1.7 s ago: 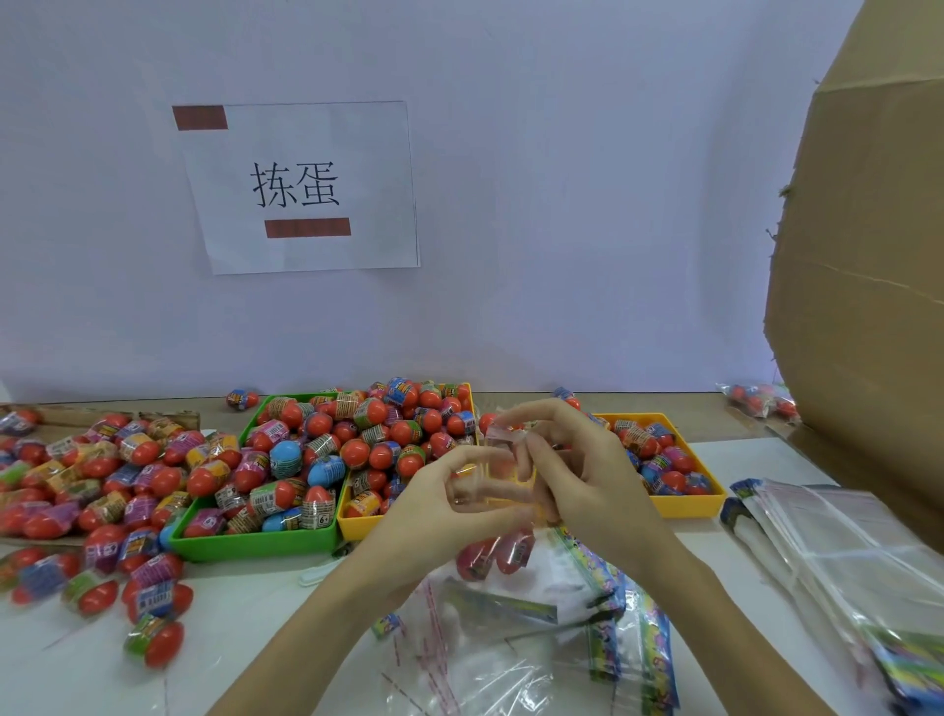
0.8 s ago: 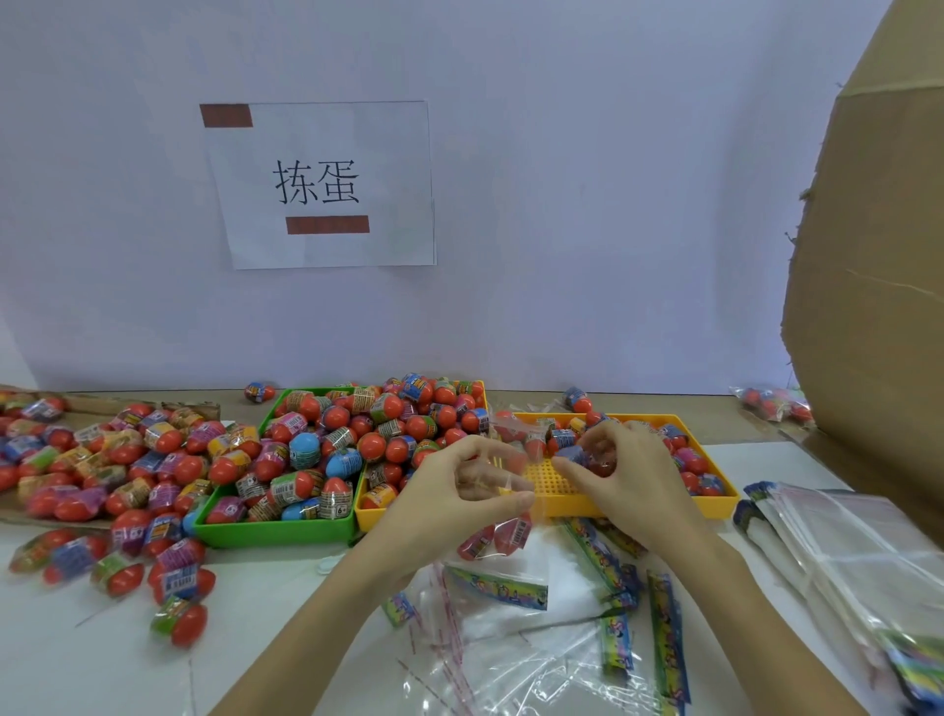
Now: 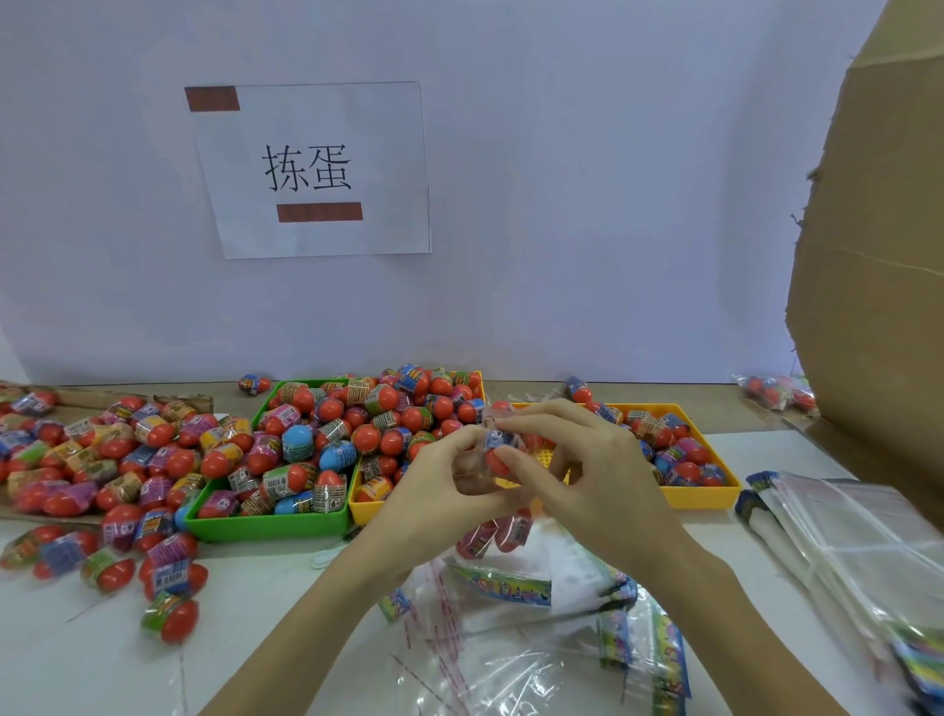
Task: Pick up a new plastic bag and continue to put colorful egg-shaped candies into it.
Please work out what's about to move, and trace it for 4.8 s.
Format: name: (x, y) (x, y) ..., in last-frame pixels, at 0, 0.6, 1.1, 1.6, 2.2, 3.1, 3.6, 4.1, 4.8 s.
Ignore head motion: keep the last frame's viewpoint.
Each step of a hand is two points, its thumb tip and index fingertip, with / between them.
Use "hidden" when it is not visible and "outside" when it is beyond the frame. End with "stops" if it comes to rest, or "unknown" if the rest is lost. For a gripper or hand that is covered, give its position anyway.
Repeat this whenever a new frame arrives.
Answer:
clear plastic bag with colorful header: (497, 517) (497, 520) (486, 510) (484, 510) (489, 520) (493, 524) (491, 521) (486, 511) (472, 509)
red egg candy with blue wrapper: (500, 452) (484, 478) (465, 483) (464, 480) (470, 485) (475, 487) (474, 490) (465, 486) hidden
red egg candy with blue wrapper: hidden hidden hidden (584, 451) (507, 426) (505, 455) (498, 471) (499, 462) (486, 458)
left hand: (534, 480)/(525, 427) (530, 482)/(526, 445) (521, 470)/(512, 445) (519, 472)/(507, 443) (530, 476)/(517, 446) (531, 486)/(524, 440) (535, 484)/(526, 437) (525, 476)/(511, 433) (478, 427)/(497, 438)
right hand: (507, 447)/(498, 421) (498, 460)/(493, 462) (562, 405)/(545, 393) (563, 450)/(560, 433) (512, 444)/(509, 401) (503, 462)/(504, 444) (506, 464)/(488, 449) (520, 461)/(501, 442) (514, 475)/(517, 472)

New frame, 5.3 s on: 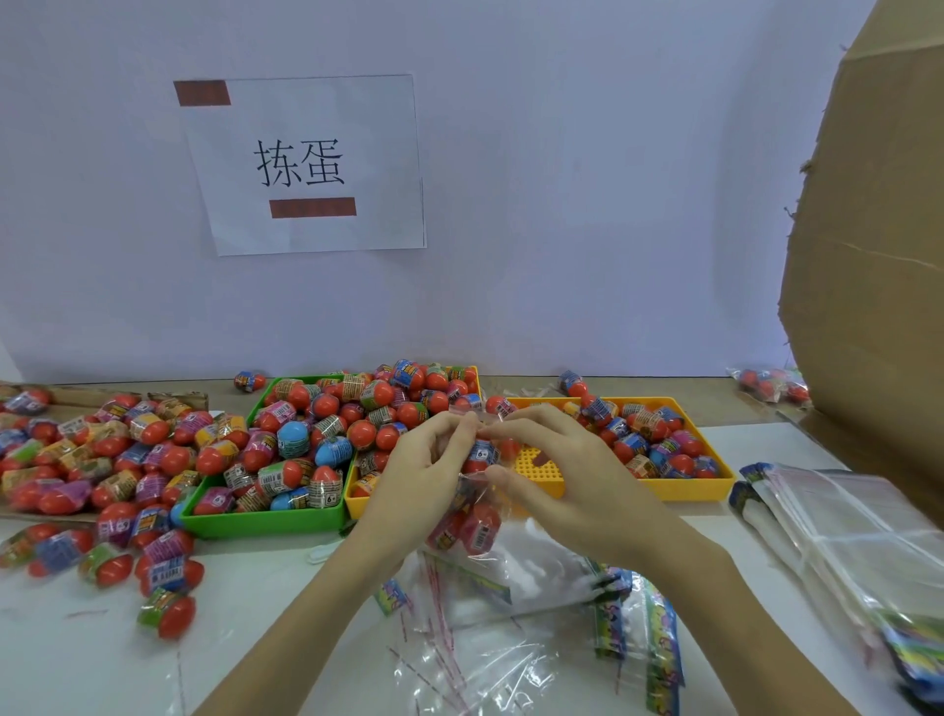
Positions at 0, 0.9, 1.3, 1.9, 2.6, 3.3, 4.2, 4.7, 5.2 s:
clear plastic bag with colorful header: (472, 509) (478, 503) (477, 501) (481, 503) (499, 492) (500, 481) (506, 465) (502, 480) (505, 490)
red egg candy with blue wrapper: (481, 453) (504, 416) (481, 487) (485, 497) hidden hidden hidden hidden hidden
left hand: (470, 410)/(496, 422) (461, 425)/(493, 426) (448, 413)/(492, 417) (466, 395)/(509, 398) (532, 523)/(520, 421) (497, 436)/(506, 422) (466, 419)/(467, 413) (495, 425)/(500, 402) (507, 432)/(514, 407)
right hand: (489, 464)/(475, 430) (499, 450)/(509, 405) (499, 454)/(469, 421) (496, 468)/(505, 458) (519, 439)/(524, 432) (533, 415)/(522, 427) (546, 413)/(548, 410) (524, 415)/(521, 392) (528, 416)/(521, 399)

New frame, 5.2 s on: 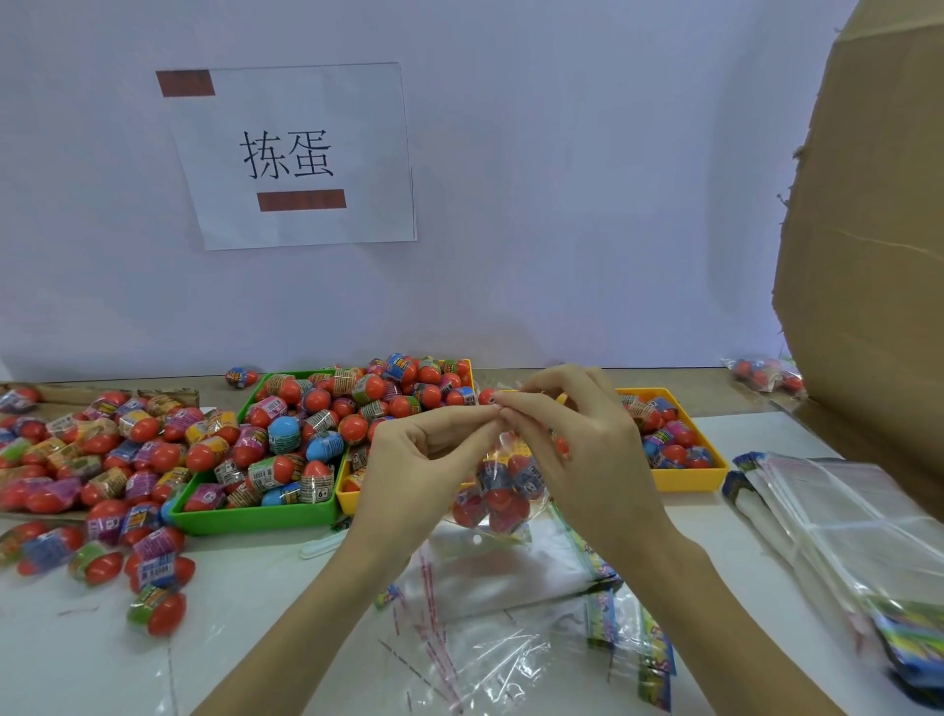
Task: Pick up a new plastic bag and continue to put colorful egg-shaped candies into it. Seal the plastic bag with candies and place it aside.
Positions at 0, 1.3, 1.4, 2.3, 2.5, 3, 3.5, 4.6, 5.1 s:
clear plastic bag with colorful header: (496, 483) (479, 446) (475, 443) (459, 443) (463, 446) (468, 447) (497, 460) (499, 464) (506, 464)
thin clear adhesive backing strip: (499, 407) (573, 369) (615, 363) hidden hidden hidden hidden hidden hidden
left hand: (497, 424)/(504, 399) (443, 393)/(449, 379) (435, 391)/(441, 375) (421, 388)/(426, 371) (425, 390)/(431, 371) (431, 394)/(437, 377) (459, 427)/(465, 399) (446, 424)/(459, 403) (444, 438)/(462, 422)
right hand: (519, 408)/(512, 391) (634, 354)/(633, 355) (656, 347)/(654, 349) (517, 451)/(511, 459) (543, 414)/(515, 413) (520, 412)/(509, 409) (532, 414)/(529, 415) (544, 405)/(531, 394) (552, 411)/(537, 405)

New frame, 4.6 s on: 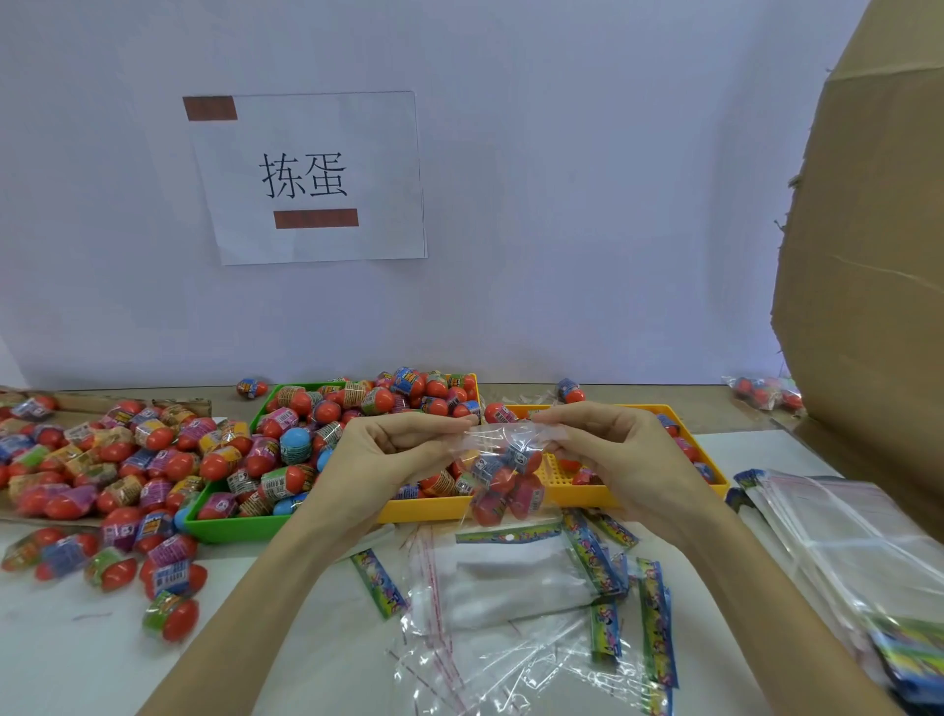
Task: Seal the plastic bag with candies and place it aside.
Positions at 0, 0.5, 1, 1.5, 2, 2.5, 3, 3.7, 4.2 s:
clear plastic bag with colorful header: (506, 477) (513, 477) (509, 484) (505, 490) (506, 490) (515, 492) (508, 495) (514, 472) (560, 431)
left hand: (455, 437)/(467, 417) (453, 451)/(471, 435) (441, 464)/(472, 452) (464, 459)/(470, 447) (467, 470)/(473, 451) (487, 467)/(483, 428) (489, 476)/(488, 457) (473, 450)/(479, 439) (426, 404)/(439, 409)
right hand: (550, 420)/(537, 409) (557, 426)/(543, 420) (553, 437)/(543, 436) (548, 436)/(535, 444) (542, 452)/(542, 442) (541, 449)/(525, 432) (536, 472)/(531, 469) (547, 437)/(541, 440) (594, 392)/(592, 399)

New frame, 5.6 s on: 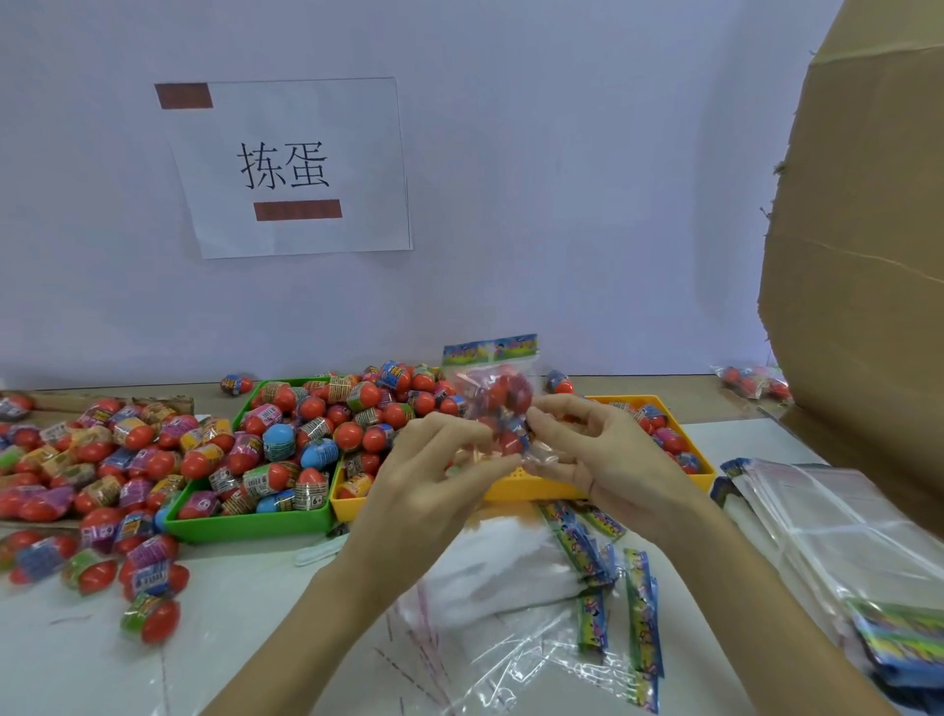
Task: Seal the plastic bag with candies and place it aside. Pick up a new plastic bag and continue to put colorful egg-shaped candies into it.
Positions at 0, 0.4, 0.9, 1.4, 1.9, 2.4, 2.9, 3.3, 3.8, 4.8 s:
clear plastic bag with colorful header: (494, 399) (486, 425) (473, 424) (449, 423) (495, 396) (677, 349) (725, 380) stops
clear plastic bag with colorful header: hidden hidden hidden hidden (513, 557) (513, 557) (513, 557) (513, 557) (525, 562) (514, 526)
left hand: (483, 455)/(501, 443) (458, 407)/(463, 404) (431, 411)/(441, 408) (412, 394)/(425, 395) (484, 434)/(459, 402) (461, 424)/(471, 433) (459, 423)/(472, 437) (522, 550)/(510, 525) (534, 584)/(540, 566) (505, 496)/(484, 490)
right hand: (529, 412)/(517, 407) (507, 438)/(501, 416) (501, 433)/(487, 448) (512, 432)/(496, 444) (519, 416)/(507, 421) (665, 352)/(649, 353) (645, 380)/(647, 355) (585, 406)/(558, 409) (562, 416)/(537, 424) (523, 482)/(515, 484)

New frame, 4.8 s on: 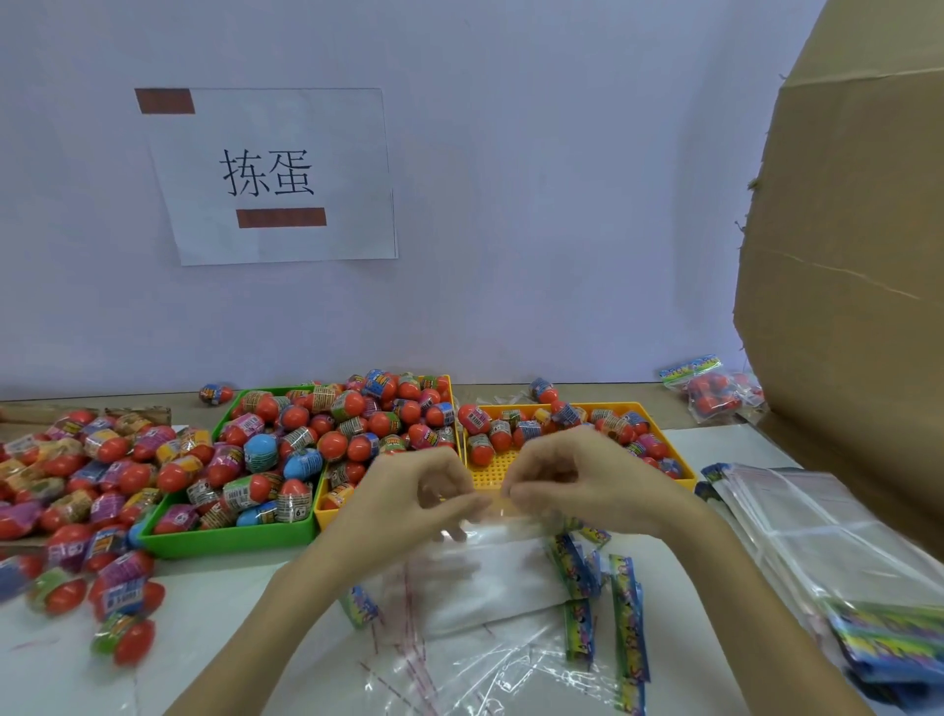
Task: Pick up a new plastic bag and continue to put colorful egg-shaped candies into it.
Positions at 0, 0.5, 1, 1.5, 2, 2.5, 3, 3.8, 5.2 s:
clear plastic bag with colorful header: (501, 534) (503, 494) (477, 512) (470, 507) (467, 501) (462, 500) (456, 492) (444, 482) (439, 503)
red egg candy with orange wrapper: (544, 453) (544, 453) (544, 453) (544, 453) (544, 453) hidden hidden hidden (524, 396)
left hand: (491, 504)/(470, 498) (453, 433)/(457, 437) (487, 460)/(456, 471) (457, 444)/(458, 439) (463, 447)/(463, 431) (495, 488)/(497, 434) (490, 503)/(494, 430) (487, 475)/(480, 434) (483, 477)/(472, 448)
right hand: (509, 490)/(501, 491) (509, 445)/(497, 449) (485, 438)/(469, 411) (515, 403)/(513, 436) (482, 430)/(492, 421) (472, 454)/(472, 452) (457, 463)/(467, 492) (471, 452)/(475, 453) (526, 394)/(533, 354)

